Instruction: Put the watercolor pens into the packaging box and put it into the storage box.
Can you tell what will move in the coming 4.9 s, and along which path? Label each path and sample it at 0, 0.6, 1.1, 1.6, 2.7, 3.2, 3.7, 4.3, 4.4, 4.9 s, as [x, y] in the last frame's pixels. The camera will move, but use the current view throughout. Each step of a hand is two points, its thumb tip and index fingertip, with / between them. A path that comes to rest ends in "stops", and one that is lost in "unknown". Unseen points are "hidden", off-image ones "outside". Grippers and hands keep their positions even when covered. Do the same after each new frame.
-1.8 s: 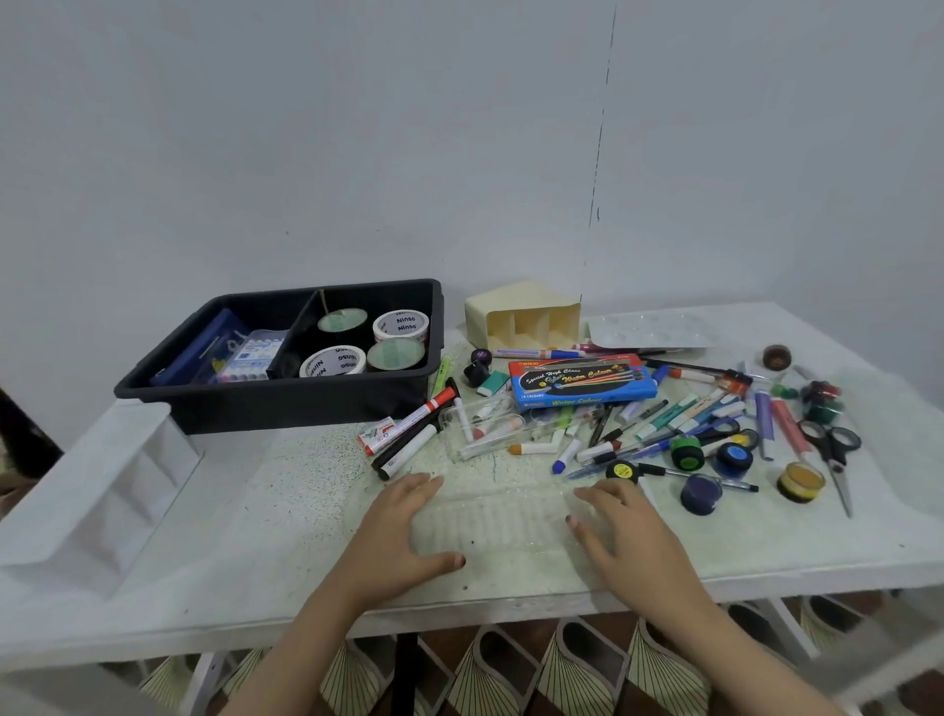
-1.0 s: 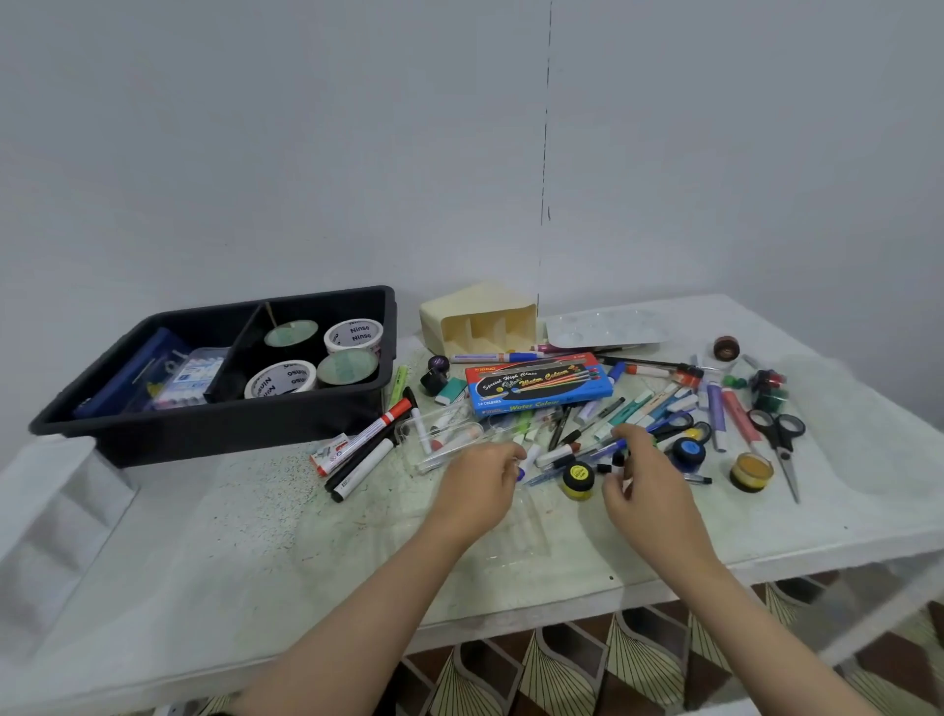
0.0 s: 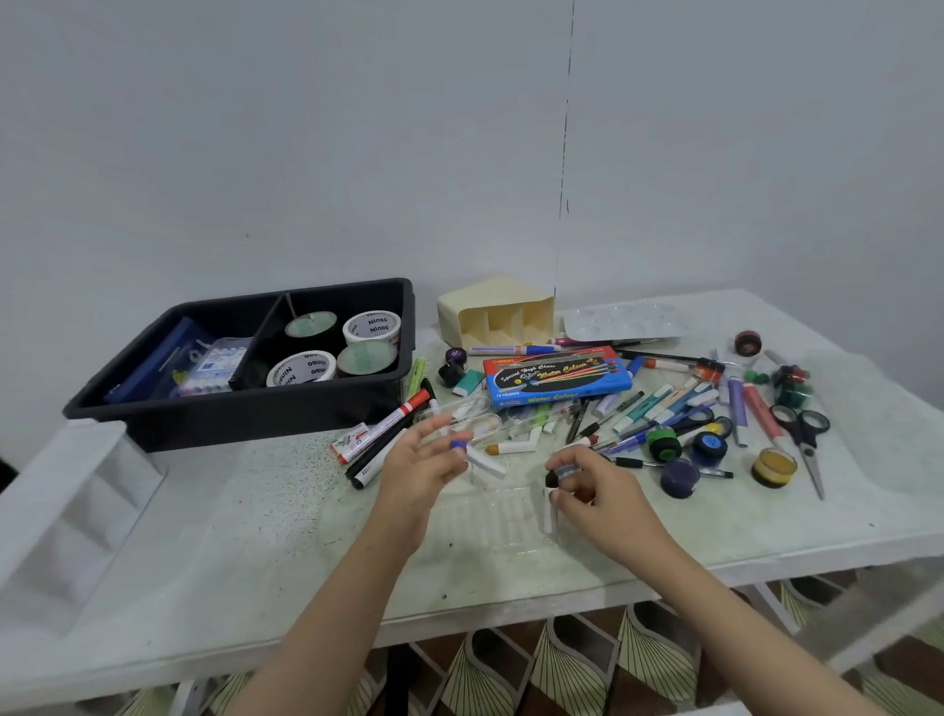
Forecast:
paint tube with black cap: [553, 492] [547, 511] stops
paint tube with indigo cap: [479, 459] [471, 496] [485, 507] [531, 521] stops
paint tube with brown cap: hidden hidden hidden hidden [574, 445] [571, 446] [573, 446] [572, 446] [571, 444] [542, 467]
paint tube with ochre cap: [510, 447] [510, 447] [510, 447] [510, 447] [510, 447] [518, 445] [518, 447] [488, 475] [491, 487] [491, 508]
left hand: [463, 457]/[455, 419] [458, 497]/[446, 465] [475, 493]/[468, 465] [538, 487]/[533, 484] [539, 514]/[538, 479] [499, 456]/[511, 438] [508, 442]/[511, 433] [488, 470]/[487, 444] [490, 483]/[490, 459] [487, 498]/[485, 478]
right hand: [550, 490]/[546, 474] [530, 510]/[532, 479] [545, 526]/[532, 485] [542, 536]/[532, 483] [544, 524]/[534, 486] [591, 431]/[571, 425] [585, 436]/[576, 424] [590, 441]/[581, 435] [590, 439]/[580, 436] [547, 445]/[540, 439]

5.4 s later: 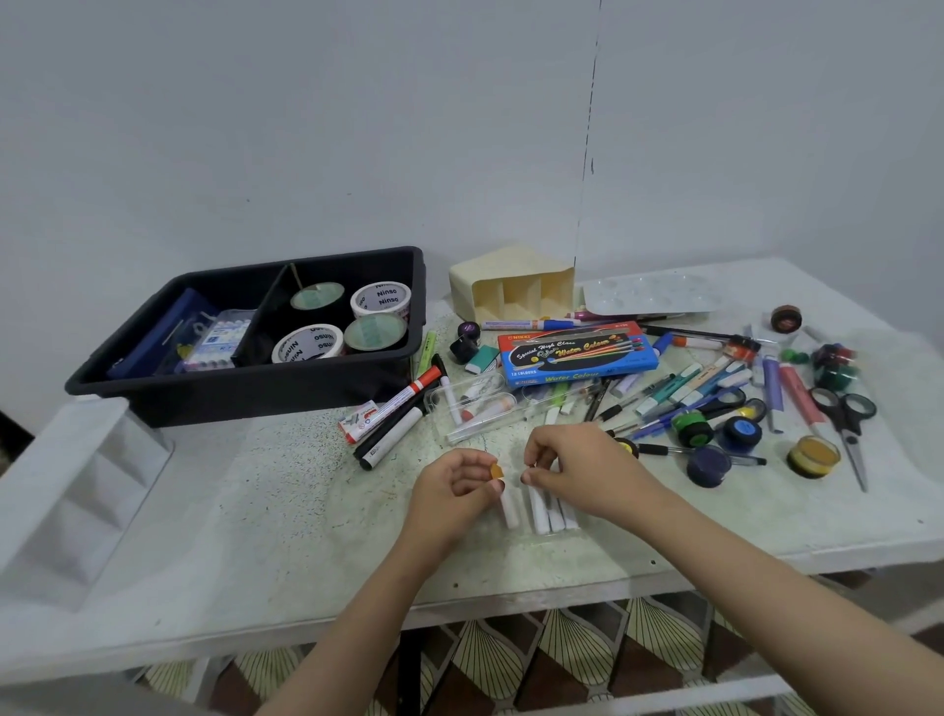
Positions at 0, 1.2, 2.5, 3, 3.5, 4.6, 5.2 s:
paint tube with light green cap: hidden [800, 357] [800, 357] [800, 357] [800, 357] [825, 349] [791, 340]
left hand: [498, 485]/[495, 464] [504, 480]/[506, 461] [540, 513]/[529, 464] [535, 511]/[526, 466] [527, 509]/[519, 470] [712, 370]/[720, 354] [750, 369]/[744, 364]
right hand: [519, 466]/[526, 459] [532, 501]/[521, 470] [533, 496]/[520, 469] [545, 503]/[527, 458] [563, 488]/[532, 463] [829, 354]/[807, 348] [793, 337]/[785, 334]

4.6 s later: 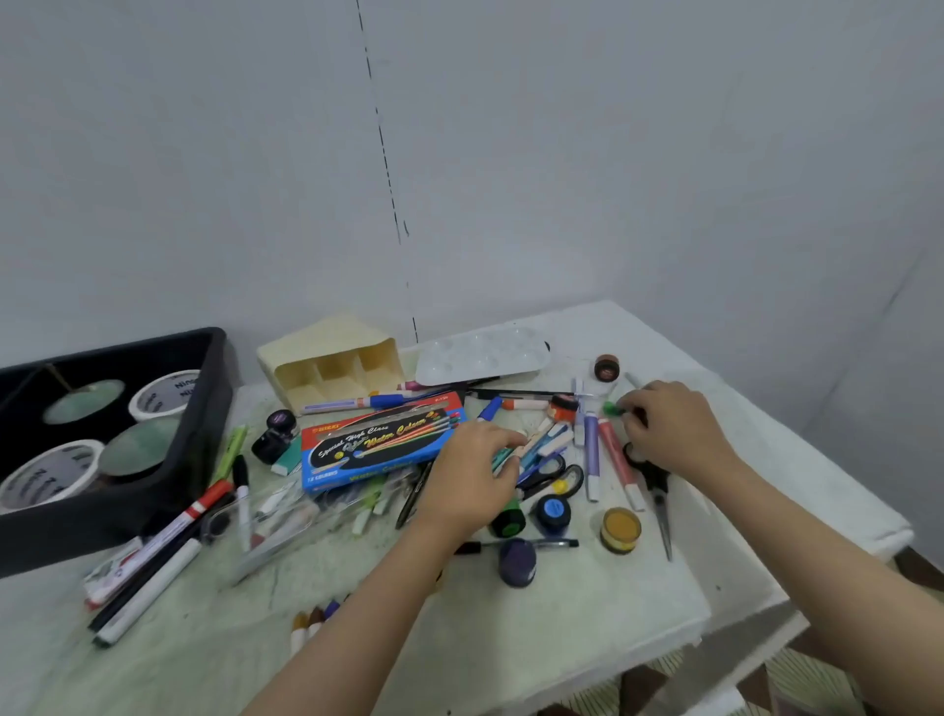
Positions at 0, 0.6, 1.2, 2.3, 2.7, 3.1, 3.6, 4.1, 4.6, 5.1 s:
paint tube with light green cap: [621, 410] [600, 398] [581, 411] [237, 688] [247, 681] [243, 687] [257, 684] [256, 684] [257, 678] hidden
paint tube with white cap: hidden [566, 429] [459, 440] [225, 682] [228, 674] [230, 670] [232, 674] [239, 682] stops
left hand: [516, 449]/[526, 428] [565, 433]/[563, 427] [449, 441]/[482, 418] [260, 653]/[250, 622] [260, 649]/[250, 621] [255, 645]/[250, 614] [259, 646]/[255, 614] [268, 648]/[265, 611] [270, 660]/[268, 602] [259, 650]/[265, 611]
right hand: [631, 411]/[617, 403] [609, 389]/[603, 386] [597, 422]/[568, 385] [279, 636]/[260, 626] [279, 636]/[263, 612] [264, 650]/[248, 604] [268, 653]/[266, 610] [267, 655]/[270, 609] [275, 660]/[273, 611] [265, 657]/[262, 609]

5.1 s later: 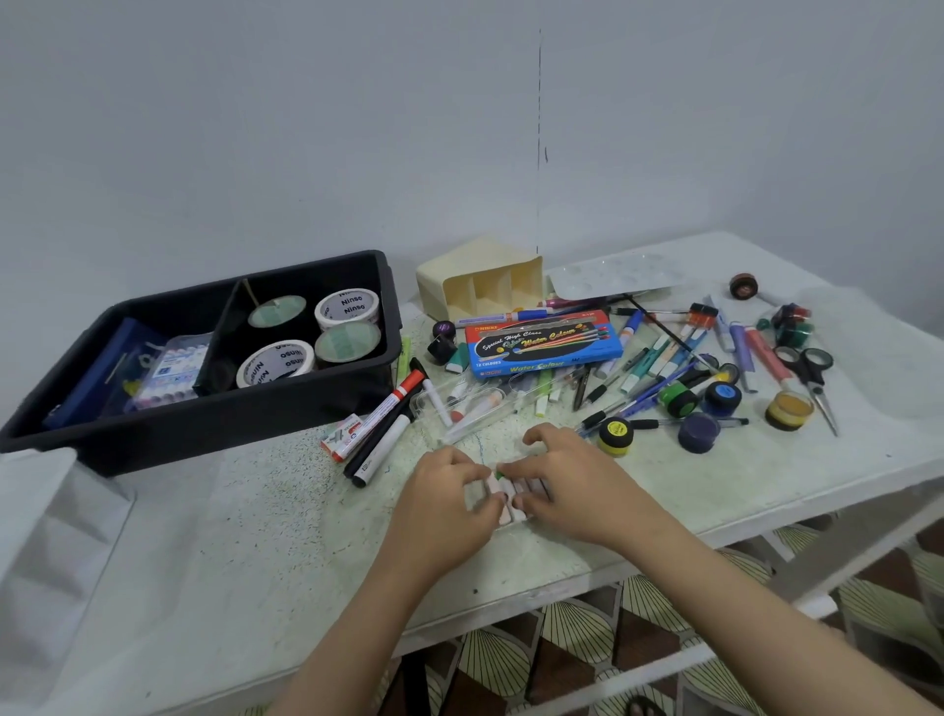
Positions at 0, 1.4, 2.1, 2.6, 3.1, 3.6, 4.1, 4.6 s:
paint tube with dark green cap: hidden [775, 272] [853, 275] [793, 285] [627, 403] [512, 473] [485, 497] [485, 507]
paint tube with blue cap: hidden hidden [792, 300] [747, 245] [534, 393] [453, 481] [454, 493] [450, 484]
left hand: [502, 483]/[492, 459] [712, 299]/[718, 295] [784, 294]/[790, 295] [740, 256]/[758, 233] [535, 389]/[543, 361] [463, 476]/[458, 450] [464, 479]/[456, 450] [463, 474]/[452, 446]
right hand: [508, 487]/[491, 457] [775, 269]/[764, 267] [852, 264]/[852, 249] [792, 279]/[794, 255] [622, 392]/[619, 372] [507, 462]/[503, 443] [472, 484]/[474, 462] [473, 491]/[467, 478]

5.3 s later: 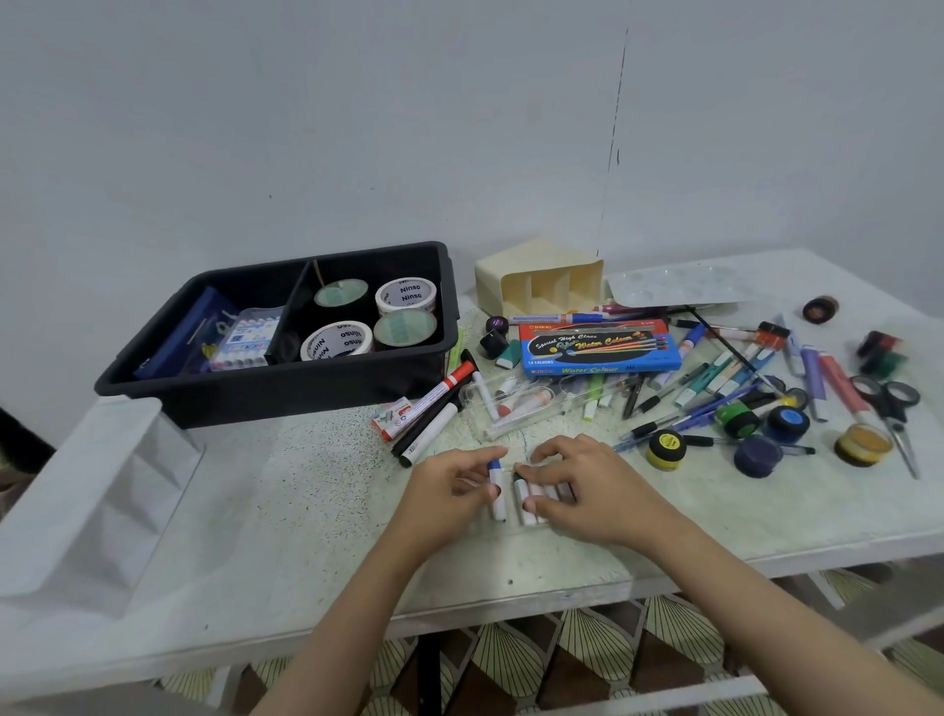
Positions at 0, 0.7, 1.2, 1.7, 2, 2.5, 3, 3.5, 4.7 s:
paint tube with blue cap: [497, 490] [512, 502] stops
blue and red watercolor packaging box: [597, 347] [597, 347] [597, 347] [597, 347] [597, 347] [593, 339] [761, 262] [775, 273] [786, 287]
left hand: [493, 487]/[508, 445] [509, 498]/[517, 467] [517, 495]/[512, 465] [521, 494]/[517, 466] [531, 443]/[534, 428] [567, 394]/[562, 363] [598, 350]/[596, 336] [590, 288]/[595, 289] [581, 313]/[581, 307]
right hand: [521, 495]/[508, 461] [525, 493]/[509, 460] [526, 496]/[513, 456] [544, 496]/[524, 462] [597, 422]/[578, 409] [635, 361]/[620, 319] [775, 283]/[807, 263] [764, 302]/[760, 286] [739, 322]/[729, 318]

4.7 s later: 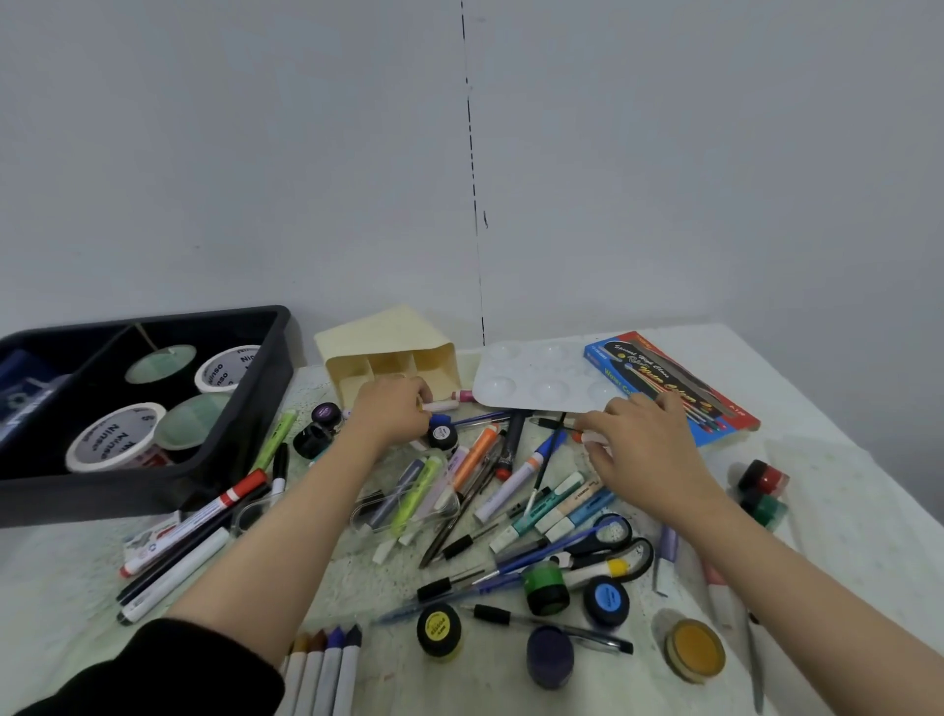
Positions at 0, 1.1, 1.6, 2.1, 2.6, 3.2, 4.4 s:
paint tube with orange-red cap: [588, 437] [399, 592] [199, 689] [205, 694] [203, 697] [198, 705] [181, 714]
paint tube with yellow cap: [438, 404] [305, 512] [144, 678] [144, 696] [149, 693] [158, 694] [164, 715]
left hand: [423, 407]/[431, 396] [298, 504]/[323, 484] [151, 663]/[151, 646] [154, 669]/[151, 654] [159, 663]/[151, 651] [168, 664]/[167, 643] outside/[200, 647]
right hand: [591, 440]/[582, 432] [392, 579]/[376, 554] [193, 683]/[184, 659] [187, 672]/[191, 631] [169, 702]/[195, 632] outside/[187, 642] outside/[205, 645]

